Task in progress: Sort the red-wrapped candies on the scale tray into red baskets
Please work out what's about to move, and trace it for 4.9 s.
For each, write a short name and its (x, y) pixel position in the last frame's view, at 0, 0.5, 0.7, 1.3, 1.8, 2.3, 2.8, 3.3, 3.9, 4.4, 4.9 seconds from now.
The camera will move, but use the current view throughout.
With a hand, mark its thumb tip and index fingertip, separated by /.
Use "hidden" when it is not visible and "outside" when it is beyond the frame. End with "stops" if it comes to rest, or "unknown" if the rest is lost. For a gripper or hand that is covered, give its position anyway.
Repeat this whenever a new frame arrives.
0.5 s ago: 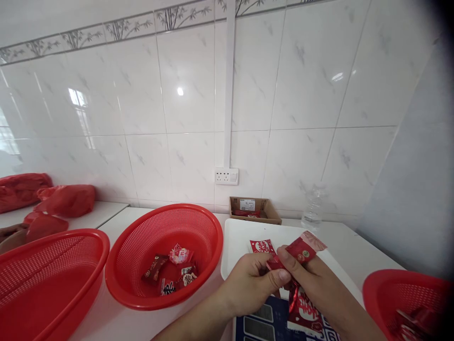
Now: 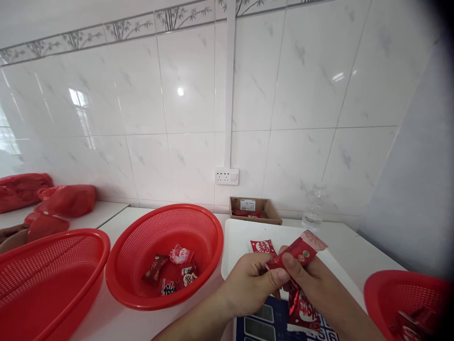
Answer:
long red candy packet with pink end: (298, 252) (301, 255) (300, 256) (294, 254) (300, 253) (304, 253) (306, 253) (310, 257) (311, 257) (308, 254) (311, 253)
left hand: (290, 269)/(283, 287) (290, 276)/(285, 286) (294, 284)/(285, 286) (293, 277)/(289, 282) (274, 254)/(281, 281) (269, 251)/(285, 285) (274, 254)/(282, 282) (271, 252)/(280, 288) (285, 263)/(283, 280) (278, 259)/(278, 280) (277, 258)/(277, 281)
right hand: (274, 249)/(281, 284) (275, 249)/(282, 276) (273, 254)/(284, 277) (269, 254)/(278, 274) (273, 250)/(283, 282) (274, 247)/(282, 278) (275, 248)/(282, 275) (271, 251)/(281, 280) (271, 248)/(282, 272) stops

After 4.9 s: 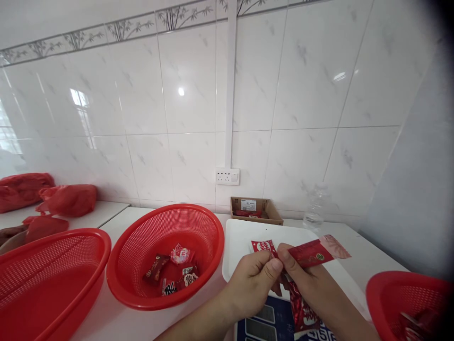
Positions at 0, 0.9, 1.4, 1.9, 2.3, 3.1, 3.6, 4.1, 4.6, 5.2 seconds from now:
long red candy packet with pink end: (314, 254) (310, 255) (300, 247) (296, 247) stops
shiny dark red candy packet: (304, 312) (304, 312) (303, 308) (302, 306) (301, 306) (300, 304) (300, 301) stops
left hand: (279, 258)/(279, 282) (275, 252)/(275, 274) (279, 253)/(279, 272) stops
right hand: (276, 243)/(281, 270) (276, 246)/(284, 279) (276, 242)/(283, 280) (277, 242)/(284, 281) (276, 240)/(283, 278) (276, 241)/(281, 277) (279, 241)/(283, 274) (279, 238)/(286, 276) (283, 238)/(286, 273) (284, 239)/(285, 271)

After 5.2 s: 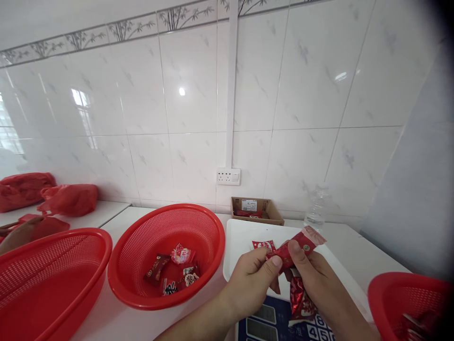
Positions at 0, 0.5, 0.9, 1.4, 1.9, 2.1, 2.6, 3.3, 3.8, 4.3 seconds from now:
right hand: (286, 240)/(286, 271) (285, 236)/(291, 271) (283, 237)/(286, 272) (283, 237)/(285, 269) (284, 235)/(285, 269) (283, 237)/(285, 268) (289, 234)/(280, 267) (286, 234)/(286, 263) (292, 232)/(279, 256) (290, 233)/(277, 254)

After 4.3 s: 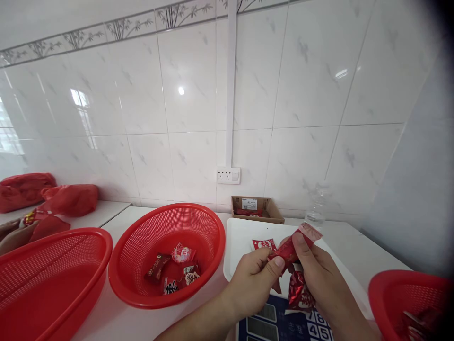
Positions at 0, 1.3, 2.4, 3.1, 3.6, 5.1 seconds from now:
long red candy packet with pink end: (294, 245) (293, 244) (294, 245) (293, 244) (292, 241) (287, 256)
left hand: (283, 254)/(280, 274) (286, 256)/(282, 274) (284, 258)/(281, 273) (284, 256)/(281, 273) (282, 253)/(283, 272) (266, 243)/(262, 238)
right hand: (290, 231)/(277, 252) (287, 231)/(284, 259) (294, 230)/(275, 240) (284, 234)/(276, 254) (274, 237)/(281, 265) (290, 236)/(291, 239)

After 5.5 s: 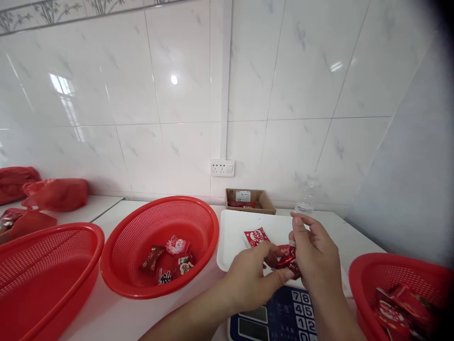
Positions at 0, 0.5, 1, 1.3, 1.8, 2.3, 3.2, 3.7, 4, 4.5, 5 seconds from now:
shiny dark red candy packet: (291, 262) (283, 255) (273, 253) hidden hidden hidden hidden hidden hidden hidden hidden
red candy packet with white lettering and edges: (257, 238) (269, 245) (263, 238) (262, 237) stops
left hand: (294, 276)/(287, 263) (264, 234)/(259, 242) (260, 229)/(261, 240) (257, 228)/(263, 248) (256, 226)/(265, 247) (256, 226)/(265, 246) (259, 229)/(267, 246) (261, 230)/(267, 247) (264, 232)/(268, 248) stops
right hand: (294, 216)/(289, 216) (274, 224)/(277, 248) (275, 220)/(276, 249) (275, 224)/(272, 252) (271, 222)/(273, 253) (270, 222)/(275, 254) stops

